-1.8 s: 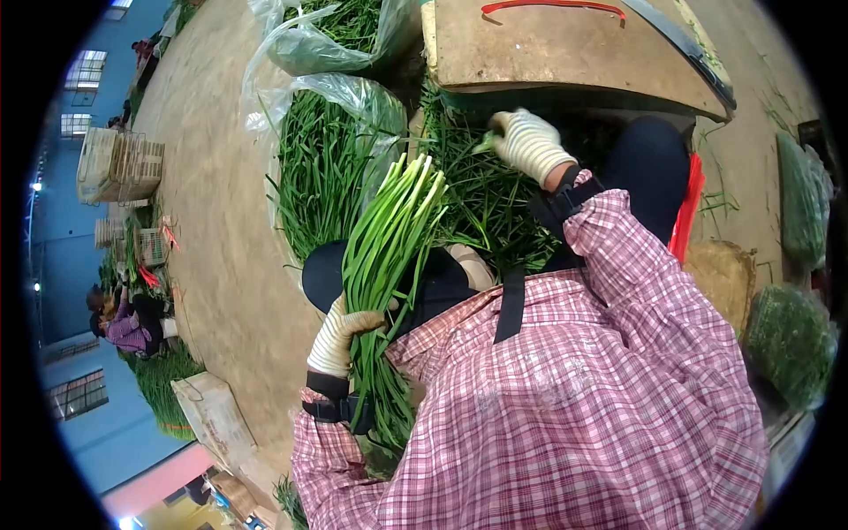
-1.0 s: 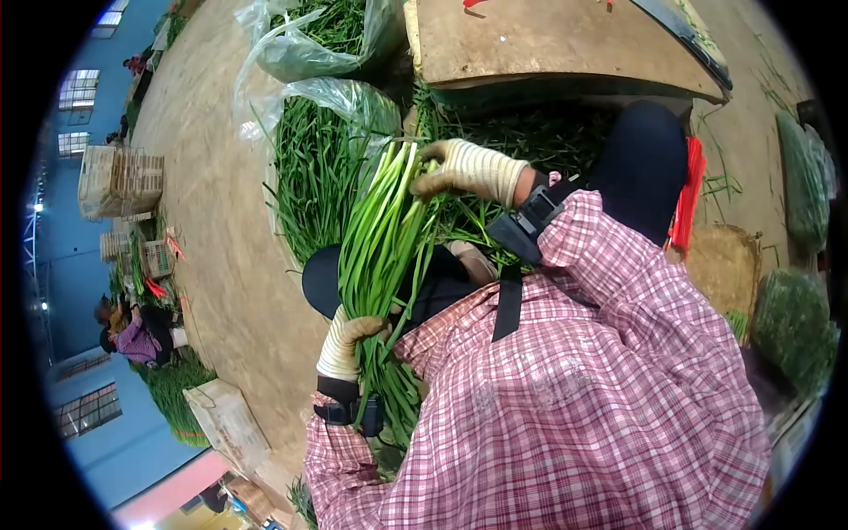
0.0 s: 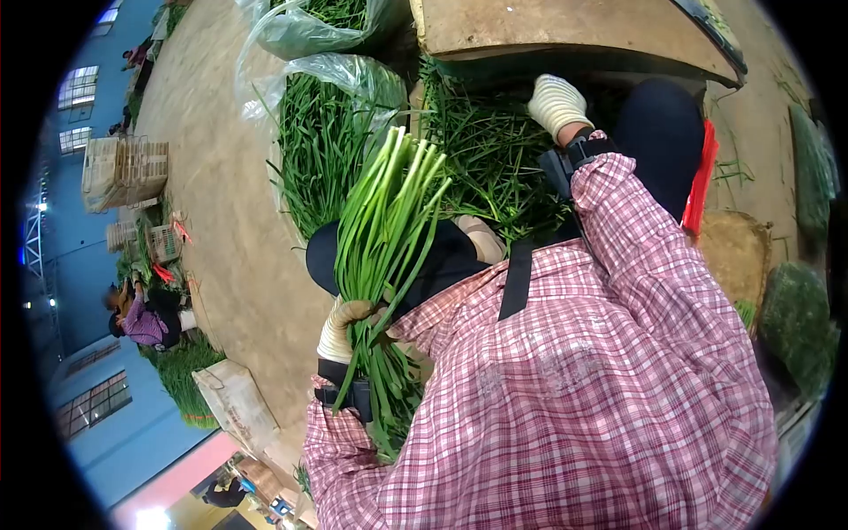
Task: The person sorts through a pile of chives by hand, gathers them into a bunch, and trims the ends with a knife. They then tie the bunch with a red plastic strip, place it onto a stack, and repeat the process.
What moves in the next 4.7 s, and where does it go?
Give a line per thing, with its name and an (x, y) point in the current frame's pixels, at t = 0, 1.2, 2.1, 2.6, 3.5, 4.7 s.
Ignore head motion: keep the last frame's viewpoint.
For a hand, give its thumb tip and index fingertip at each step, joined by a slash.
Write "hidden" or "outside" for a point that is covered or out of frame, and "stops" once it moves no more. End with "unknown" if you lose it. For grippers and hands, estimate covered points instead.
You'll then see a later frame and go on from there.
left hand: (363, 303)/(375, 282) (366, 317)/(377, 283) (358, 320)/(384, 297) (381, 305)/(387, 268) (370, 307)/(376, 267) (343, 314)/(375, 298)
right hand: (534, 95)/(538, 91) (455, 127)/(448, 114) (438, 135)/(439, 122) (423, 174)/(431, 144) (431, 146)/(423, 137) (437, 141)/(426, 130)

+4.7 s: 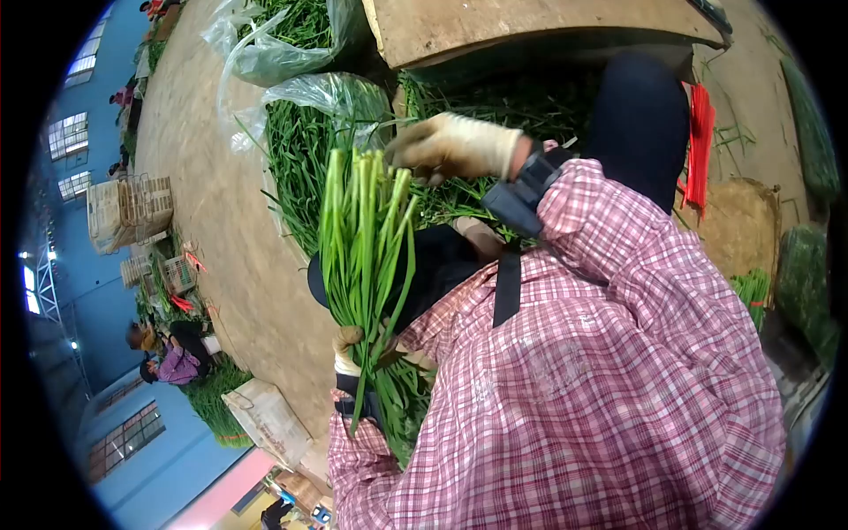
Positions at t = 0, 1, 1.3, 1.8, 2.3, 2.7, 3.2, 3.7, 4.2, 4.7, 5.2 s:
bunch of green chives: (364, 276) (367, 266) (347, 274) (332, 270) (334, 282) (341, 296) (351, 295) (347, 287) (349, 286) (356, 283) (354, 279)
left hand: (345, 334)/(374, 315) (358, 324)/(374, 303) (355, 328)/(350, 297) (305, 301)/(305, 268) (308, 303)/(314, 279) (315, 315)/(320, 297) (324, 314)/(331, 297) (319, 312)/(326, 289) (320, 307)/(327, 285) (331, 303)/(338, 282) (325, 301)/(332, 276)
right hand: (407, 158)/(396, 148) (390, 194)/(381, 183) (418, 89)/(406, 84) (441, 85)/(434, 80) (398, 193)/(383, 197) (420, 189)/(405, 190) (396, 174)/(398, 159) (449, 134)/(440, 115) (433, 131)/(425, 122) (423, 177)/(428, 159) (400, 152)/(418, 139)

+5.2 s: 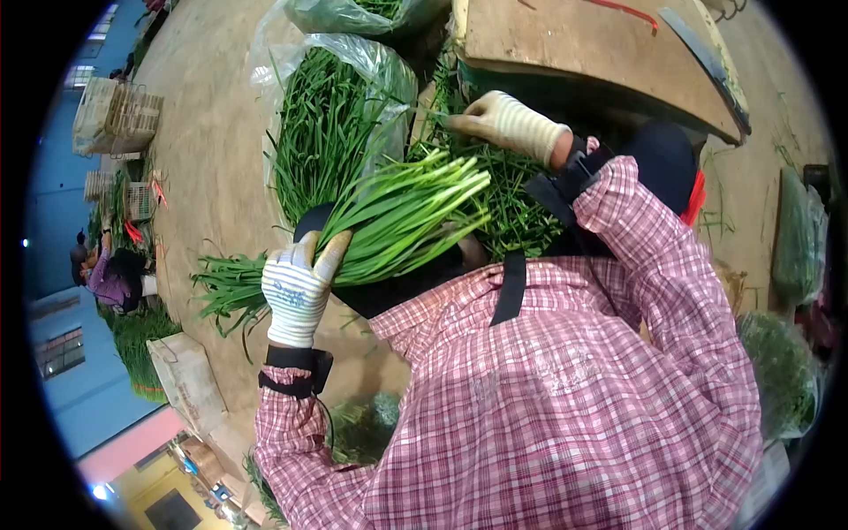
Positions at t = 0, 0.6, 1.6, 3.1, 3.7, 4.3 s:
bunch of green chives: (364, 238) (356, 220) (385, 242) (383, 260) (388, 256) (391, 268)
left hand: (323, 254)/(344, 228) (335, 258)/(329, 223) (379, 292)/(385, 262) (353, 296)/(376, 289) (358, 289)/(381, 280) (363, 292)/(381, 290)
right hand: (451, 131)/(467, 128) (481, 119)/(490, 121) (448, 196)/(442, 157) (443, 143)/(443, 132) (437, 162)/(441, 151) (435, 181)/(441, 165)

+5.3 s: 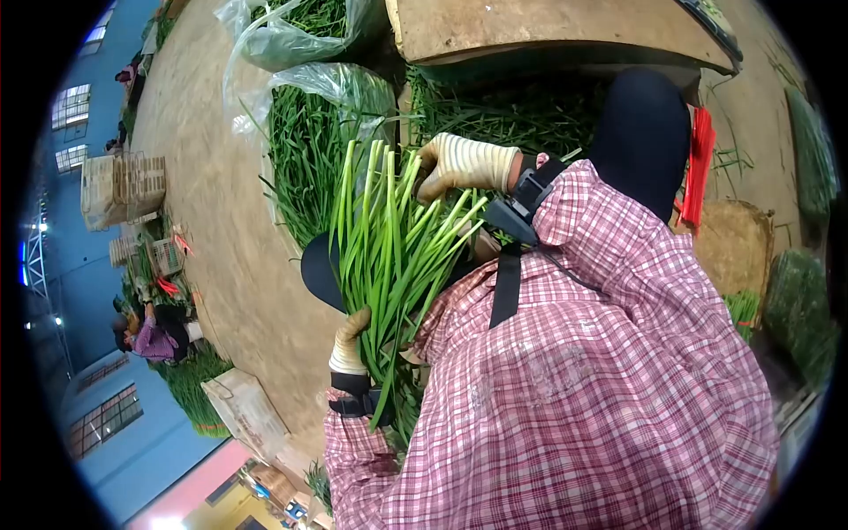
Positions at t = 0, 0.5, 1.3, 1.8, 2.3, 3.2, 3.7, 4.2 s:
bunch of green chives: (387, 278) (388, 280) (380, 287) (380, 290) (360, 285) (353, 274) (371, 231) (179, 64)
left hand: (359, 305)/(382, 294) (359, 310)/(381, 298) (356, 324)/(366, 301) (353, 327)/(367, 307) (337, 309)/(357, 304) (354, 310)/(364, 294) (411, 287)/(397, 250) (150, 215)/(121, 189)
right hand: (424, 198)/(419, 179) (429, 180)/(426, 168) (437, 144)/(449, 146) (436, 188)/(417, 191) (452, 120)/(467, 119) (469, 141)/(475, 106) (366, 89)/(336, 73) unknown

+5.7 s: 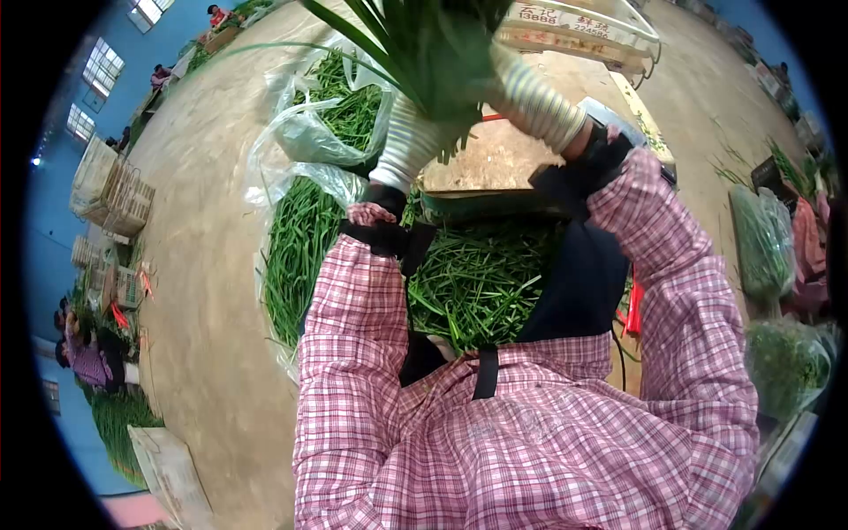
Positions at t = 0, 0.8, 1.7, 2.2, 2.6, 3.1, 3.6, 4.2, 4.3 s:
bunch of green chives: (431, 46) (373, 136) (508, 89) (497, 99) (506, 108) (501, 100) (511, 93) stops
red plastic strip: (493, 118) (493, 118) (539, 101) (525, 117) (515, 118) (505, 112) stops
left hand: (478, 114)/(468, 92) (424, 145)/(436, 136) (491, 113)/(477, 108) (465, 128)/(453, 123) (461, 132)/(449, 121) (517, 134)/(487, 117) (375, 84)/(369, 74) (313, 367)/(309, 378) (321, 366)/(322, 374)
right hand: (451, 84)/(444, 46) (458, 185)/(471, 134) (516, 137)/(522, 138) (504, 137)/(512, 142) (564, 116)/(565, 111) (522, 121)/(522, 118) (550, 96)/(549, 95) (283, 285)/(274, 288) (281, 323)/(272, 324)

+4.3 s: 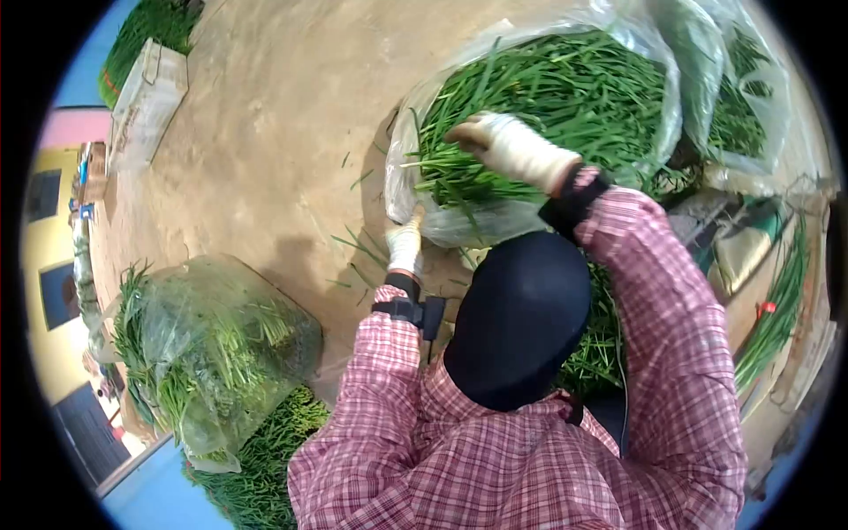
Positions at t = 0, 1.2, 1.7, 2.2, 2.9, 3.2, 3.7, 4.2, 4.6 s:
bunch of green chives: hidden (529, 177) (487, 144) (508, 117) (624, 92) hidden hidden (607, 372) (569, 384)
left hand: (423, 203)/(408, 201) (395, 213)/(398, 206) (434, 177)/(412, 155) (414, 162)/(397, 141) (508, 213)/(499, 141) (494, 188)/(498, 124) unknown
right hand: (463, 147)/(447, 132) (449, 194)/(450, 186) (459, 155)/(451, 122) (479, 118)/(470, 84) (597, 68)/(595, 15) unknown

